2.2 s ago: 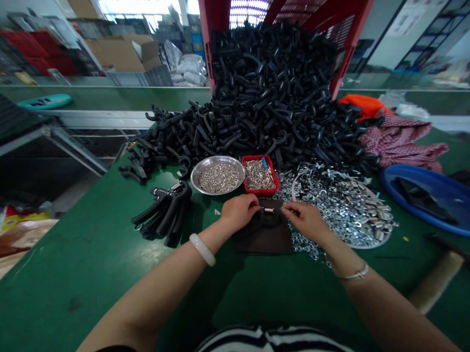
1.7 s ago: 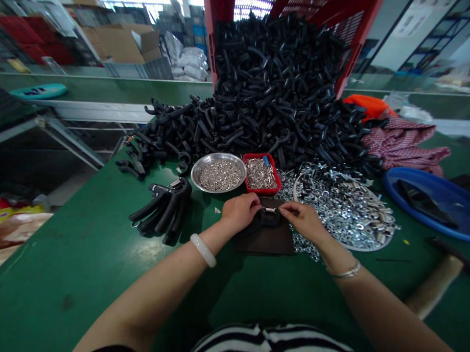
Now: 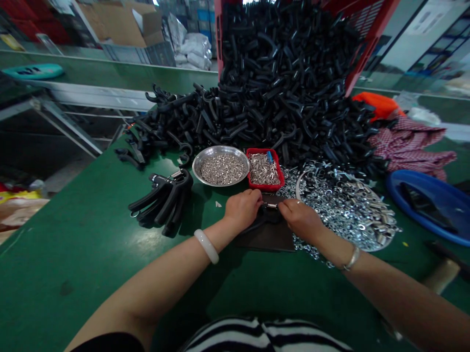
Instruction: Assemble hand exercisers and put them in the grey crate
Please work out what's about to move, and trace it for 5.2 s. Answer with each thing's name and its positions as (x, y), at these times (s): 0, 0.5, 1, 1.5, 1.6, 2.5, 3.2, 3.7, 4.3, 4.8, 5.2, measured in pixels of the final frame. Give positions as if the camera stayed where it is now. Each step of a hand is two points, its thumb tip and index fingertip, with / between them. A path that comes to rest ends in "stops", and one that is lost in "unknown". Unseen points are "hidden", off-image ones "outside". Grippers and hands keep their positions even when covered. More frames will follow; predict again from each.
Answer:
black hand exerciser: (267, 214) (267, 213) (267, 213) (267, 214) (268, 214) (264, 219) (262, 217) (259, 217) (256, 216) stops
left hand: (261, 202)/(258, 201) (261, 202)/(258, 202) (262, 202)/(258, 202) (261, 203)/(258, 203) (262, 203)/(258, 203) (271, 186)/(262, 201) (256, 196)/(256, 196) (252, 201)/(251, 200) (252, 203)/(252, 202) stops
right hand: (288, 211)/(281, 209) (288, 209)/(280, 208) (283, 204)/(279, 205) (284, 208)/(278, 208) (285, 207)/(278, 206) (269, 200)/(264, 196) (273, 211)/(273, 210) (269, 214)/(267, 213) (269, 211)/(262, 208) stops

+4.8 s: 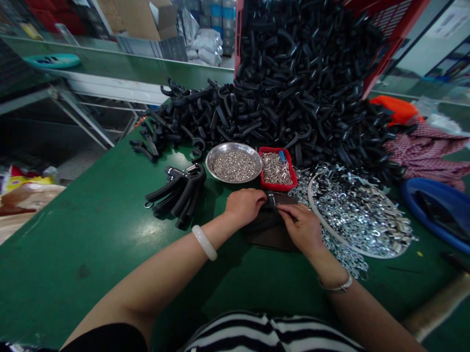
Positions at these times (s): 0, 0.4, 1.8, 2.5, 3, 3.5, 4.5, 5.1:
black hand exerciser: (268, 216) (267, 216) (282, 219) (279, 217) (282, 215) (280, 214) (275, 218) (274, 216)
wooden-handled hammer: (443, 305) (443, 305) (443, 305) (443, 305) (444, 286) (446, 249) (382, 257) (351, 250)
left hand: (263, 202)/(265, 200) (263, 202)/(265, 201) (278, 212)/(302, 203) (275, 213)/(282, 208) (276, 232)/(281, 211) (272, 228)/(280, 211) (271, 229)/(268, 202) (272, 229)/(269, 202)
right hand: (282, 211)/(276, 207) (283, 210)/(277, 207) (289, 229)/(282, 214) (396, 264)/(420, 257) unknown

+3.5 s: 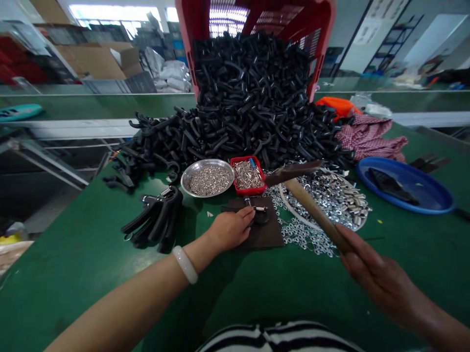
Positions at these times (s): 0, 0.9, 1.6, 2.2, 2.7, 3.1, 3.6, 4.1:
black hand exerciser: (255, 216) (251, 221) (250, 219) (154, 201) hidden hidden hidden hidden
bunch of black hand exercisers: (156, 217) (156, 217) (156, 217) (156, 217) (153, 216) (150, 209) (153, 239) outside
wooden-handled hammer: (316, 212) (288, 227) (287, 227) hidden hidden hidden hidden hidden
left hand: (249, 230)/(254, 213) (249, 232)/(243, 207) (249, 231)/(244, 207) (164, 197)/(148, 200) (144, 192)/(155, 217) (154, 225)/(130, 205) (175, 258)/(98, 248) unknown
right hand: (340, 253)/(325, 225) (323, 252)/(306, 227) (320, 259)/(307, 234) unknown

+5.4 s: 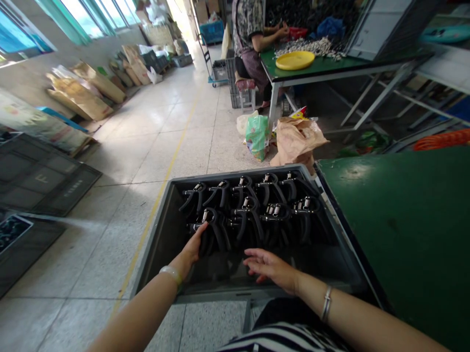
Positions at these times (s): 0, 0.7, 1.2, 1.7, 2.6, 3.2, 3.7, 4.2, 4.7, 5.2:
bunch of black hand exercisers: (211, 228) (215, 225) (218, 222) (219, 223) (219, 222) (217, 223) (217, 224) (217, 223) stops
left hand: (209, 221)/(218, 225) (212, 214)/(219, 223) (217, 210)/(220, 217) (217, 210)/(217, 212) (216, 210)/(201, 207) (213, 211)/(202, 210) (215, 249)/(211, 241) (217, 242)/(214, 242) (216, 250)/(212, 234) (218, 228)/(210, 220)
right hand: (249, 266)/(244, 253) (247, 242)/(246, 242) (242, 224)/(245, 214) (255, 228)/(249, 224) (247, 211)/(246, 213) (233, 242)/(220, 225) (228, 243)/(221, 222) (228, 241)/(221, 220) (231, 242)/(224, 219) (232, 247)/(226, 221)

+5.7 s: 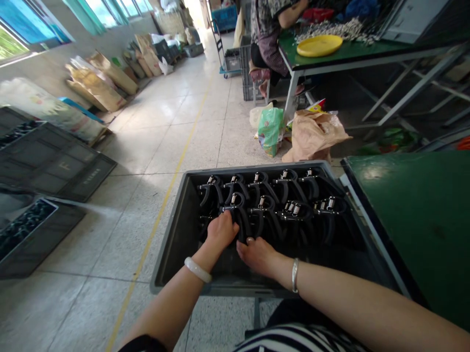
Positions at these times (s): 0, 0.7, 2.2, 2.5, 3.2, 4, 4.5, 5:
left hand: (234, 223)/(229, 219) (232, 219)/(225, 217) (229, 216)/(226, 211) (230, 215)/(230, 209) (231, 213)/(232, 208) (239, 212)/(234, 205) outside unknown
right hand: (246, 256)/(238, 252) (246, 263)/(241, 258) (262, 244)/(262, 242) unknown

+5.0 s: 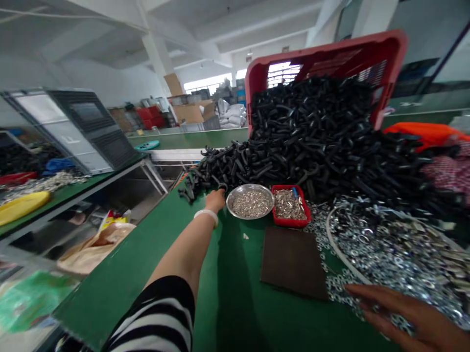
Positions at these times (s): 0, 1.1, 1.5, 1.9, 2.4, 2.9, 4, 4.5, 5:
black plastic exerciser handle: hidden (320, 225) (292, 236) (276, 244) (276, 245) (279, 246) (289, 256) (285, 245) (286, 252)
left hand: (224, 196)/(223, 190) (321, 215)/(328, 227) (298, 237)/(290, 241) (283, 242)/(281, 246) (283, 242)/(281, 247) (285, 241)/(282, 245) (298, 265)/(295, 255) (293, 247)/(291, 238) (293, 254)/(293, 245)
right hand: (369, 316)/(345, 286) (337, 253)/(314, 238) (341, 219)/(341, 217) (358, 215)/(356, 214) (371, 209)/(374, 206) (406, 226)/(403, 226) (419, 242)/(426, 237) (445, 260)/(456, 253) (459, 247)/(456, 245)

